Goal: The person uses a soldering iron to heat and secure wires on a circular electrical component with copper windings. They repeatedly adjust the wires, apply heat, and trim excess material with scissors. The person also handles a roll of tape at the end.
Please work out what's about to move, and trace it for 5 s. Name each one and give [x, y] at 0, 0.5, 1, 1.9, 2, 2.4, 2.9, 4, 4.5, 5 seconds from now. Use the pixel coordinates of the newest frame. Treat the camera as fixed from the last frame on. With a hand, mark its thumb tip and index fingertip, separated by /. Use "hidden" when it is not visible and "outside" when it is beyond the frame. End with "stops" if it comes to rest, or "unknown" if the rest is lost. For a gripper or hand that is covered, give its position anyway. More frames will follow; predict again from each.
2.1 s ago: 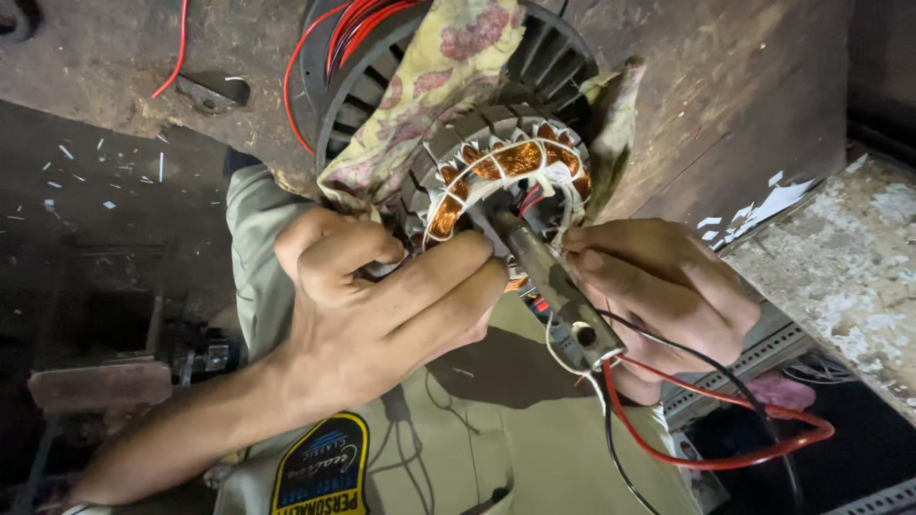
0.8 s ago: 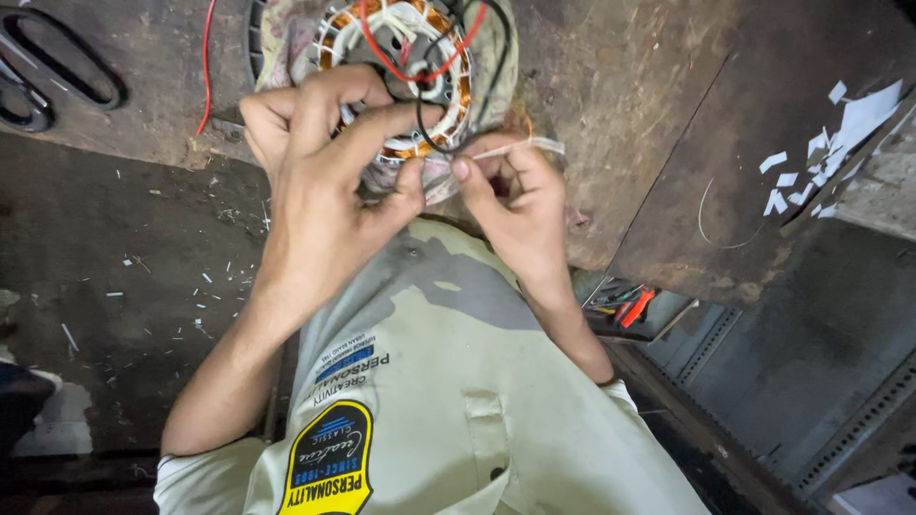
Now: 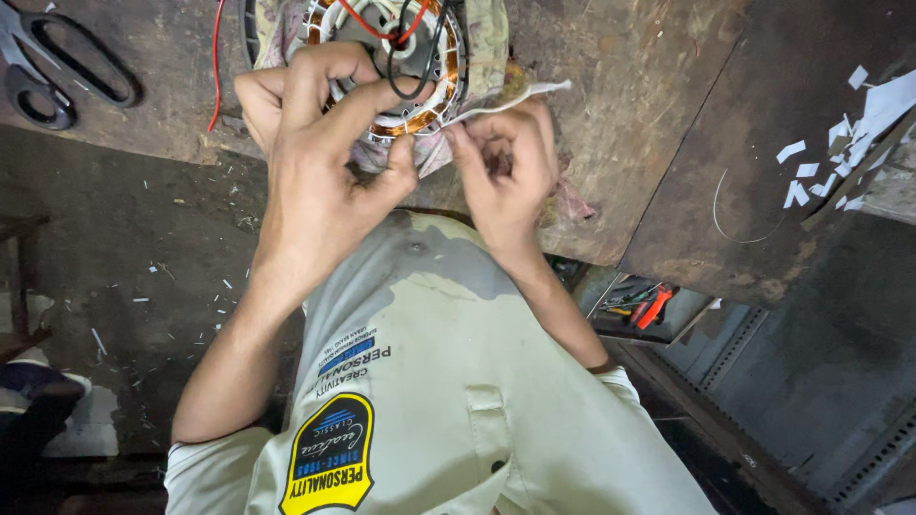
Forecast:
copper-wound motor stator with shaft and leads: [388, 54] [386, 59] [387, 63] [385, 57] [387, 54] [391, 62] [390, 58] [388, 52] [386, 53] [393, 27]
piece of white binding string: [501, 104] [463, 114] [471, 193] [446, 126] [454, 129] [457, 161] [470, 130] [466, 110] [490, 132] [496, 140]
left hand: [406, 153]/[407, 96] [407, 152]/[408, 92] [400, 147]/[410, 90] [400, 150]/[404, 99] [400, 151]/[403, 104] [406, 152]/[407, 103] [406, 152]/[411, 104] [420, 144]/[420, 106] [421, 164]/[448, 100] [464, 138]/[472, 118]
right hand: [456, 129]/[478, 122] [455, 168]/[466, 153] [495, 248]/[503, 235] [446, 133]/[463, 101] [458, 140]/[466, 118] [464, 155]/[461, 152] [478, 137]/[475, 135] [600, 28]/[557, 89] [617, 117]/[566, 150] [611, 157]/[565, 184]

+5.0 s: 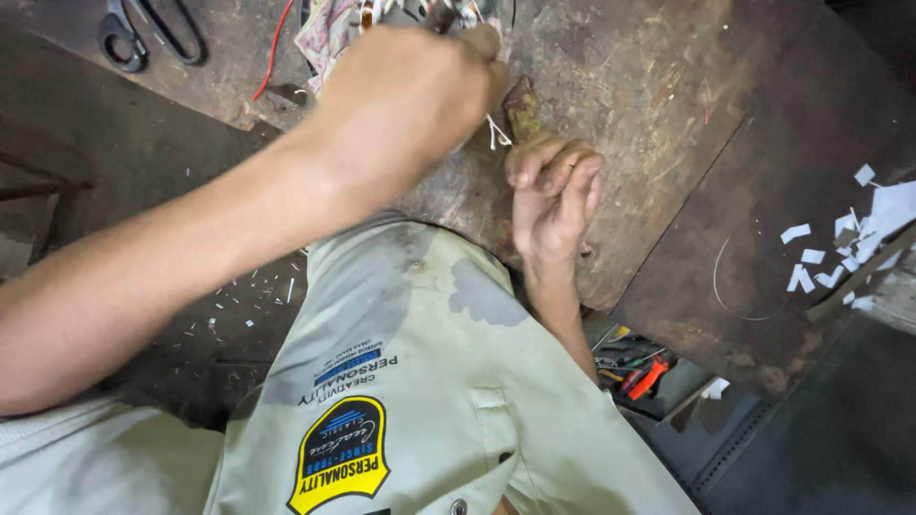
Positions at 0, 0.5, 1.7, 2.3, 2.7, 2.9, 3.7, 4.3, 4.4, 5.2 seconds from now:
copper-wound motor stator with shaft and leads: [422, 14] [413, 31] [413, 31] [413, 31] [413, 31] [413, 31] [413, 31] [413, 31] [413, 31] outside
piece of white binding string: [497, 133] [490, 95] [474, 104] [476, 110] [475, 87] [457, 90] [458, 98] [453, 89] [447, 98] [480, 105]
left hand: [463, 109]/[473, 94] [438, 155]/[470, 132] [434, 133]/[428, 118] [455, 119]/[452, 99] [417, 119]/[410, 99] [404, 135]/[422, 99] [398, 125]/[430, 90] [410, 146]/[433, 122] [419, 158]/[444, 127] [439, 72]/[487, 62]
right hand: [599, 163]/[556, 187] [617, 27]/[564, 68] [508, 108]/[520, 85] [576, 108]/[547, 108] [501, 53]/[525, 47] [467, 97]/[485, 68] [472, 105]/[472, 78] [477, 104]/[460, 89] [479, 111]/[457, 94] [451, 123]/[457, 108]

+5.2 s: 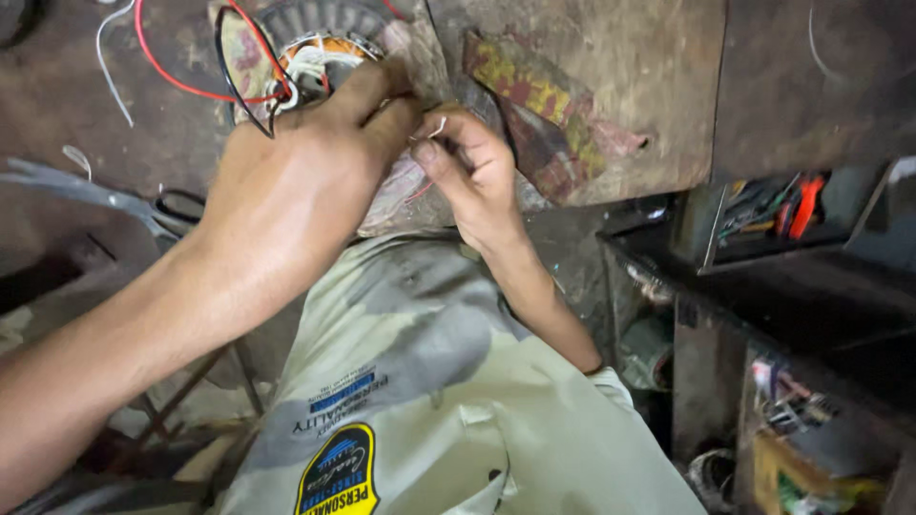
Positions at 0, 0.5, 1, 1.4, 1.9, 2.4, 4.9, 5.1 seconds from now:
copper-wound motor stator with shaft and leads: [323, 80] [321, 87] [328, 89] [328, 102] [328, 102] [328, 102] hidden hidden
black-handled scissors: [132, 205] [132, 205] [132, 205] [132, 205] [132, 205] [132, 205] [578, 149] [680, 94]
piece of white binding string: [432, 130] [425, 128] [415, 152] [433, 148] [456, 144] [465, 136] hidden hidden
left hand: [372, 153]/[404, 109] [394, 157]/[405, 111] [380, 177]/[394, 123] [393, 179]/[393, 143] [382, 150]/[381, 109] [387, 178]/[381, 133] [628, 204]/[634, 176] [606, 203]/[605, 176]
right hand: [424, 152]/[420, 134] [424, 156]/[438, 136] [423, 160]/[422, 150] [434, 162]/[422, 143] [419, 159]/[428, 151] [429, 142]/[432, 130] [632, 183]/[610, 164] [677, 135]/[660, 102]

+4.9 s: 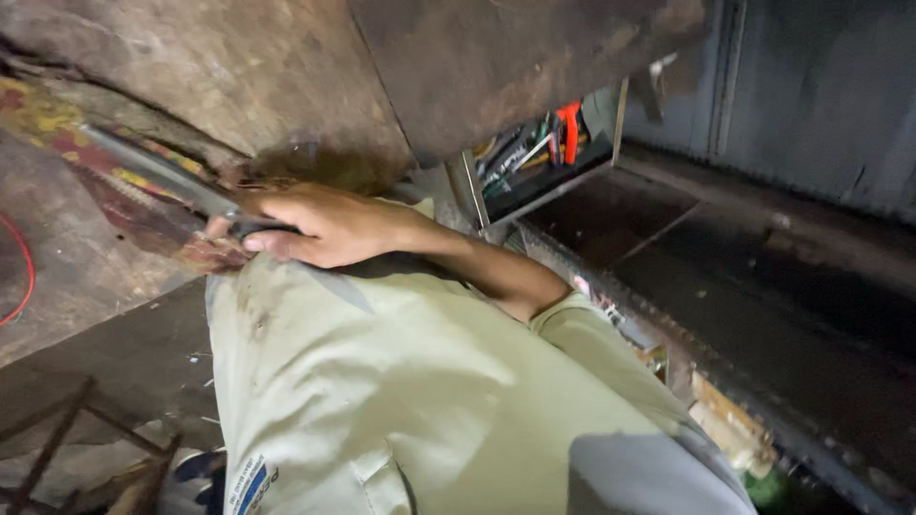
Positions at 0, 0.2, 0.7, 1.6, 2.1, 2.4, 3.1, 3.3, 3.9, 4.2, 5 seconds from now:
black-handled scissors: [193, 193] [296, 101] outside outside outside outside outside outside [42, 230] [83, 103] outside
left hand: [155, 324]/[126, 300] [103, 343]/[56, 326] outside outside outside outside outside outside outside outside outside
right hand: [251, 237]/[219, 217] [280, 168]/[251, 125] outside outside outside outside outside outside [139, 244]/outside [185, 118]/[30, 73] outside

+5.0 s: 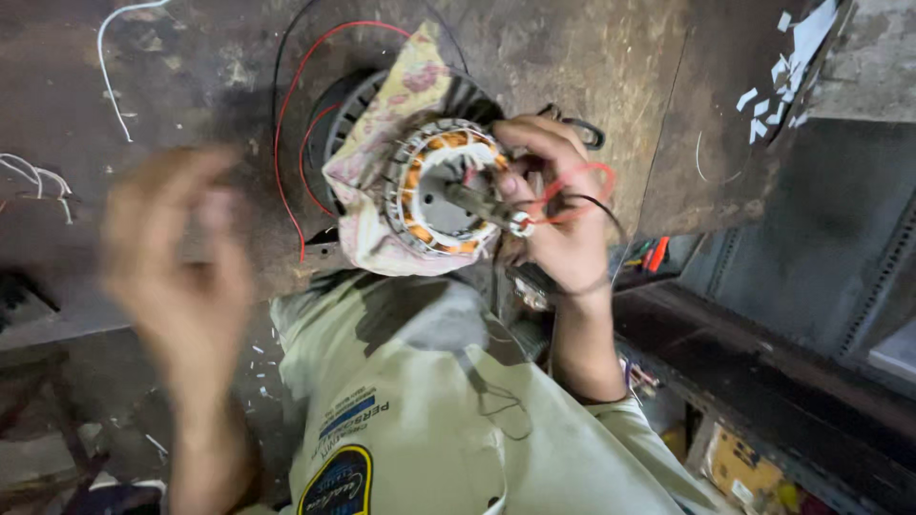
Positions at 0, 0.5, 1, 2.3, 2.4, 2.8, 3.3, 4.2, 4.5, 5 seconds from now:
copper-wound motor stator with shaft and leads: [448, 190] [437, 155] [463, 189] [451, 205] [448, 213] [448, 213] [446, 212] [465, 203] [450, 215] [451, 212]
piece of white binding string: [241, 281] [163, 239] [163, 239] [163, 239] [163, 239] [163, 239] [163, 239] hidden hidden hidden
left hand: [226, 203]/[217, 172] [458, 165]/[456, 103] [448, 175]/[461, 112] [444, 190]/[463, 135] [466, 209]/[477, 160] [553, 171]/[531, 135] [675, 163]/[475, 92] [726, 192]/[549, 55] [701, 184]/[477, 96] [698, 117]/[503, 78]
right hand: [504, 183]/[509, 143] [478, 183]/[496, 141] [480, 190]/[498, 151] [497, 200]/[504, 166] [577, 175]/[563, 164] [657, 219]/[614, 257] [656, 331]/[585, 171] [745, 233]/[618, 145] [679, 256]/[566, 148] [670, 279]/[556, 151]

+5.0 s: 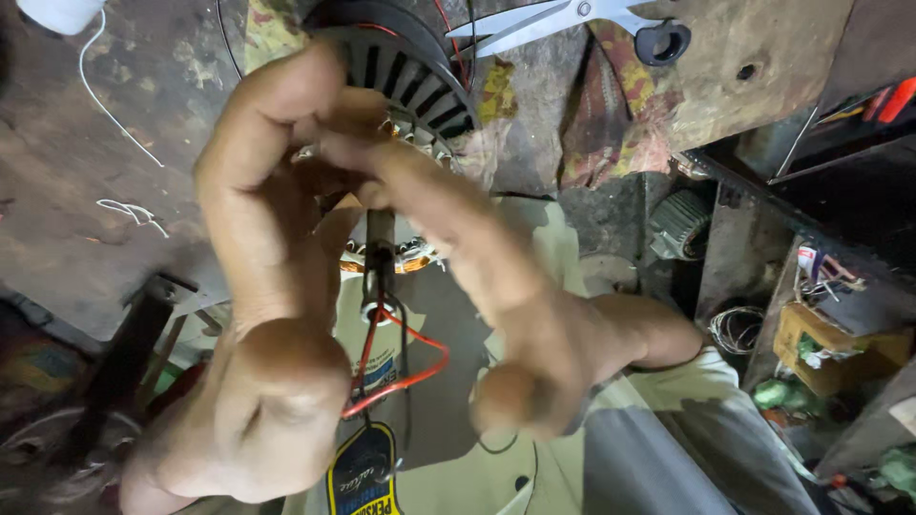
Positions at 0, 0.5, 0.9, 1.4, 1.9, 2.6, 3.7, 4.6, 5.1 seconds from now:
copper-wound motor stator with shaft and leads: [386, 212] [388, 204] [384, 206] [383, 200] [383, 193] [368, 210] [360, 143] [334, 158] [342, 152]
left hand: [237, 397]/[298, 78] [171, 269]/[258, 70] unknown
right hand: [525, 429]/[415, 170] [637, 241]/[529, 59] [557, 338]/[450, 71] [624, 257]/[509, 62] [629, 207]/[538, 70] [430, 211]/[405, 185] [372, 174]/[333, 150] unknown

